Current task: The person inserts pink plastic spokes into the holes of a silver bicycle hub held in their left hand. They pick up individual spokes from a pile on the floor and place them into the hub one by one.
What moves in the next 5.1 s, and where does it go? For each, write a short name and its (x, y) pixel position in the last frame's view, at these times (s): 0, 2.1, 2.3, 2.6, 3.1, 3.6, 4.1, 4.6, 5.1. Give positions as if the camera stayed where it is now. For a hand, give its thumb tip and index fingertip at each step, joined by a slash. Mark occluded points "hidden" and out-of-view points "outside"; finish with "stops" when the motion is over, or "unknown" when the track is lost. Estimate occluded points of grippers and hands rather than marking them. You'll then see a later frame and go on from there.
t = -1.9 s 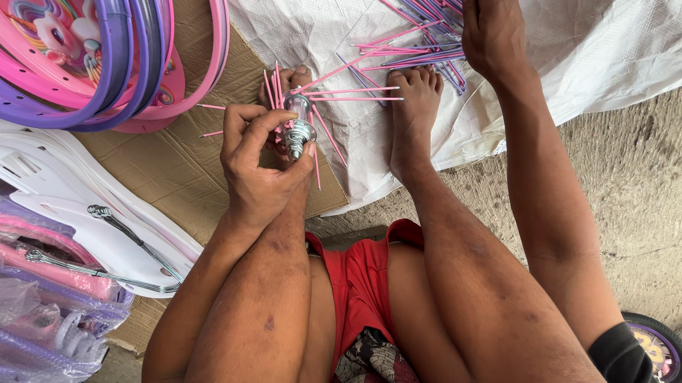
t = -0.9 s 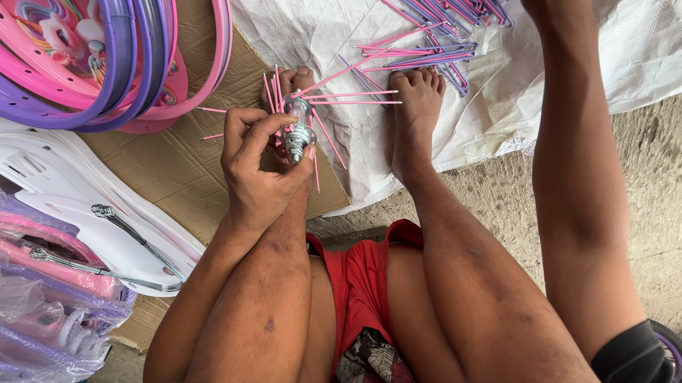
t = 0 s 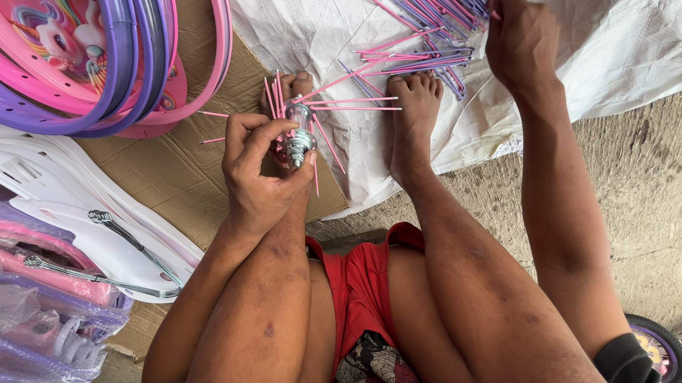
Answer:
silver bicycle hub with pink spokes: (297, 132) (306, 131) (311, 124) (333, 114) (337, 120) (339, 121) (341, 123) (340, 122) (336, 119)
small bunch of pink spokes: (494, 15) hidden hidden (493, 61) (416, 117) (390, 162) (380, 178) (355, 158) (365, 177)
left hand: (314, 156)/(294, 125) (320, 155)/(301, 123) (321, 149)/(306, 114) (344, 142)/(329, 106) (351, 145)/(334, 110) (356, 146)/(337, 109) (359, 146)/(340, 107) (358, 143)/(337, 106) (354, 137)/(333, 100)
right hand: outside/(489, 8) (452, 1)/(451, 7) outside (471, 76)/(469, 70) (417, 107)/(424, 102) (395, 151)/(405, 132) (388, 168)/(398, 141) (386, 162)/(367, 131) (391, 178)/(372, 153)

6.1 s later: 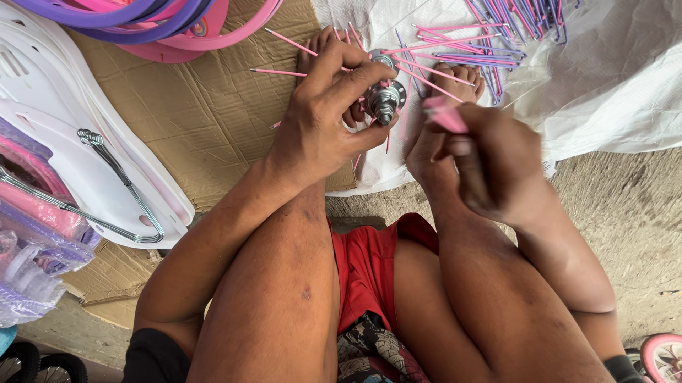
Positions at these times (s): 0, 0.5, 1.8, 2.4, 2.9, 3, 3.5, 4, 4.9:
silver bicycle hub with pink spokes: (385, 93) (386, 95) (386, 96) (390, 101) (391, 103) (390, 103) (391, 105) (390, 99) (380, 84)
small bunch of pink spokes: (448, 117) (464, 105) (459, 128) (443, 122) (506, 114) (495, 119) (450, 156) hidden hidden
left hand: (385, 127)/(386, 81) (386, 123)/(388, 79) (391, 121)/(391, 75) (389, 131)/(391, 89) (392, 128)/(397, 82) (394, 128)/(398, 83) (393, 130)/(397, 88) (387, 128)/(391, 85) (392, 107)/(387, 67)
right hand: (449, 135)/(446, 117) (446, 114)/(444, 96) (439, 149)/(433, 143) (431, 144)/(410, 130) (483, 116)/(472, 106) (490, 116)/(486, 112) (424, 139)/(420, 113) (405, 126)/(416, 114) (409, 155)/(403, 139)

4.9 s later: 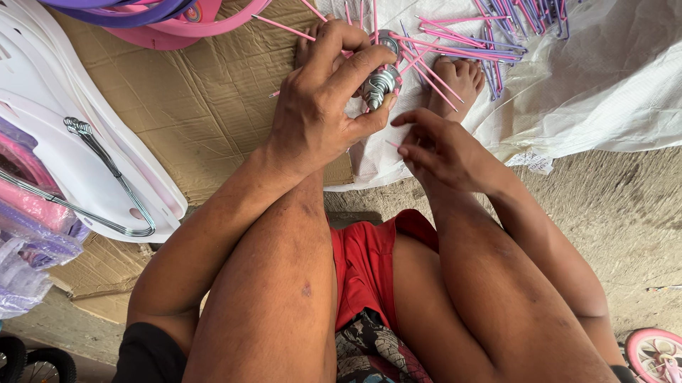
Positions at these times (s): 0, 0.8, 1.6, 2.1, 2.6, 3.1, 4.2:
silver bicycle hub with pink spokes: (380, 77) (387, 93) (385, 99) (388, 99) (401, 101) (486, 85) (488, 244)
single pink spoke: (399, 148) (475, 134) (409, 148) hidden hidden hidden hidden
left hand: (392, 101)/(388, 58) (401, 113)/(400, 73) (393, 123)/(404, 68) (398, 123)/(404, 66) (411, 123)/(426, 64) (488, 121)/(550, 43) (433, 298)/(454, 246)
right hand: (407, 150)/(401, 133) (437, 118)/(432, 104) (410, 132)/(406, 99) (414, 135)/(420, 112) (421, 115)/(426, 72) (452, 119)/(483, 13) (465, 252)/(442, 199)

